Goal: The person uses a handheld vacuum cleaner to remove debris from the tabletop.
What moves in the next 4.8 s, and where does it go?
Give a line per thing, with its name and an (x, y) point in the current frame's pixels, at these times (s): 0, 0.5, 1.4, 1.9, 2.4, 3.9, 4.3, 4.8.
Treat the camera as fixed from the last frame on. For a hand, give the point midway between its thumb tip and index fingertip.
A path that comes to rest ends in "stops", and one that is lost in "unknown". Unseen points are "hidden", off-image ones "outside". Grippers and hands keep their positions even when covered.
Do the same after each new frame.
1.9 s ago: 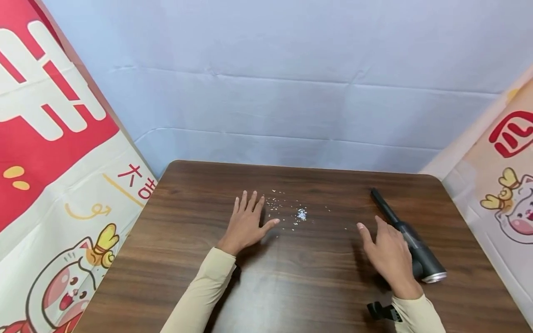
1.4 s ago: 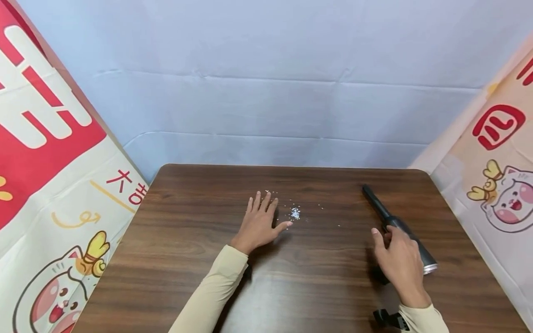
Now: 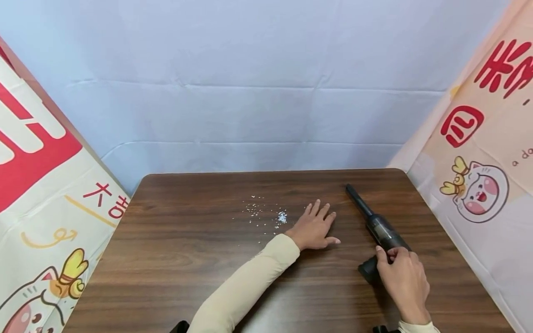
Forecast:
black handheld vacuum cleaner: (387, 237) (387, 237) (387, 237) (387, 237) (391, 236) (397, 238) (404, 243) (411, 249)
left hand: (343, 227) (362, 225) (381, 226) (381, 225) (381, 225) (386, 231) (392, 237) (397, 244)
right hand: (389, 251) (392, 258) (388, 267) (386, 264) (397, 263) (406, 252) (413, 261) (421, 268)

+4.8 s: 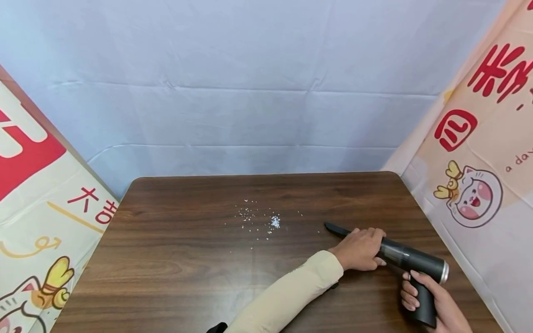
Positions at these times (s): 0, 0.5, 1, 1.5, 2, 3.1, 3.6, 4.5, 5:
black handheld vacuum cleaner: (404, 257) (412, 264) (413, 266) (401, 258) (397, 257) (399, 258) (396, 255) (380, 244) (372, 238)
left hand: (391, 249) (398, 258) (398, 260) (389, 254) (386, 253) (388, 253) (385, 251) (371, 240) (364, 234)
right hand: (415, 274) (424, 285) (425, 287) (414, 278) (408, 276) (411, 278) (406, 276) (389, 262) (380, 254)

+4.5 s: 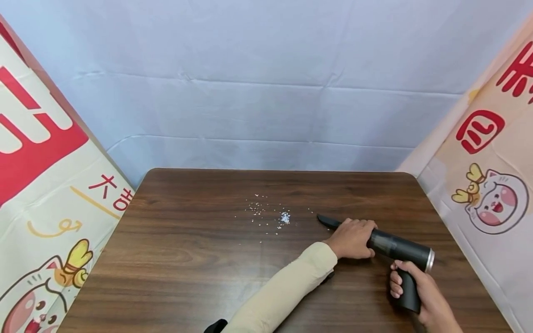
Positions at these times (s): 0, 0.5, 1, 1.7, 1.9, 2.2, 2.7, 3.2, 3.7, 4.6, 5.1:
black handheld vacuum cleaner: (391, 246) (384, 239) (381, 238) (381, 237) (383, 237) (384, 237) (384, 238) (377, 236) (378, 239) (407, 255) (414, 259)
left hand: (382, 241) (375, 235) (373, 234) (373, 233) (376, 233) (376, 233) (376, 233) (370, 231) (371, 234) (395, 249) (402, 254)
right hand: (400, 264) (391, 255) (388, 254) (387, 252) (390, 253) (391, 253) (391, 254) (384, 252) (387, 256) (417, 274) (424, 281)

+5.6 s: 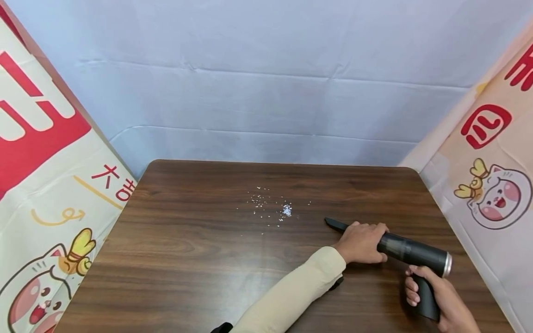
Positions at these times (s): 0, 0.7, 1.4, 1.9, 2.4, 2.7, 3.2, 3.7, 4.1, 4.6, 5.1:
black handheld vacuum cleaner: (406, 250) (413, 255) (412, 253) (403, 250) (393, 241) (385, 235) (379, 229) (377, 228) (374, 228) (368, 228) (362, 227)
left hand: (394, 244) (401, 249) (399, 247) (393, 244) (383, 236) (377, 231) (373, 225) (370, 224) (367, 224) (361, 225) (355, 224)
right hand: (415, 270) (422, 275) (421, 274) (413, 269) (399, 258) (391, 251) (385, 244) (382, 242) (380, 243) (376, 244) (370, 244)

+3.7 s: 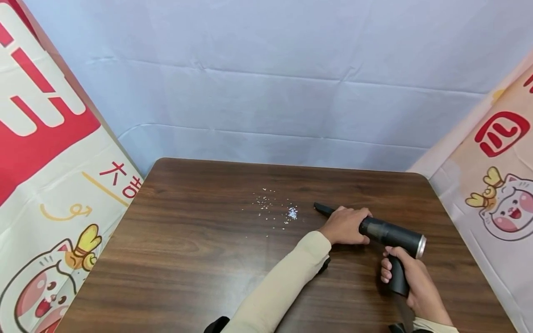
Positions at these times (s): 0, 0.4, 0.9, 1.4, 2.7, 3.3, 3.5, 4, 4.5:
black handheld vacuum cleaner: (385, 234) (382, 234) (376, 234) (369, 233) (363, 232) (368, 234) stops
left hand: (378, 229) (374, 230) (368, 230) (362, 229) (357, 229) (361, 231) stops
right hand: (391, 249) (388, 250) (384, 250) (378, 251) (373, 249) (378, 252) stops

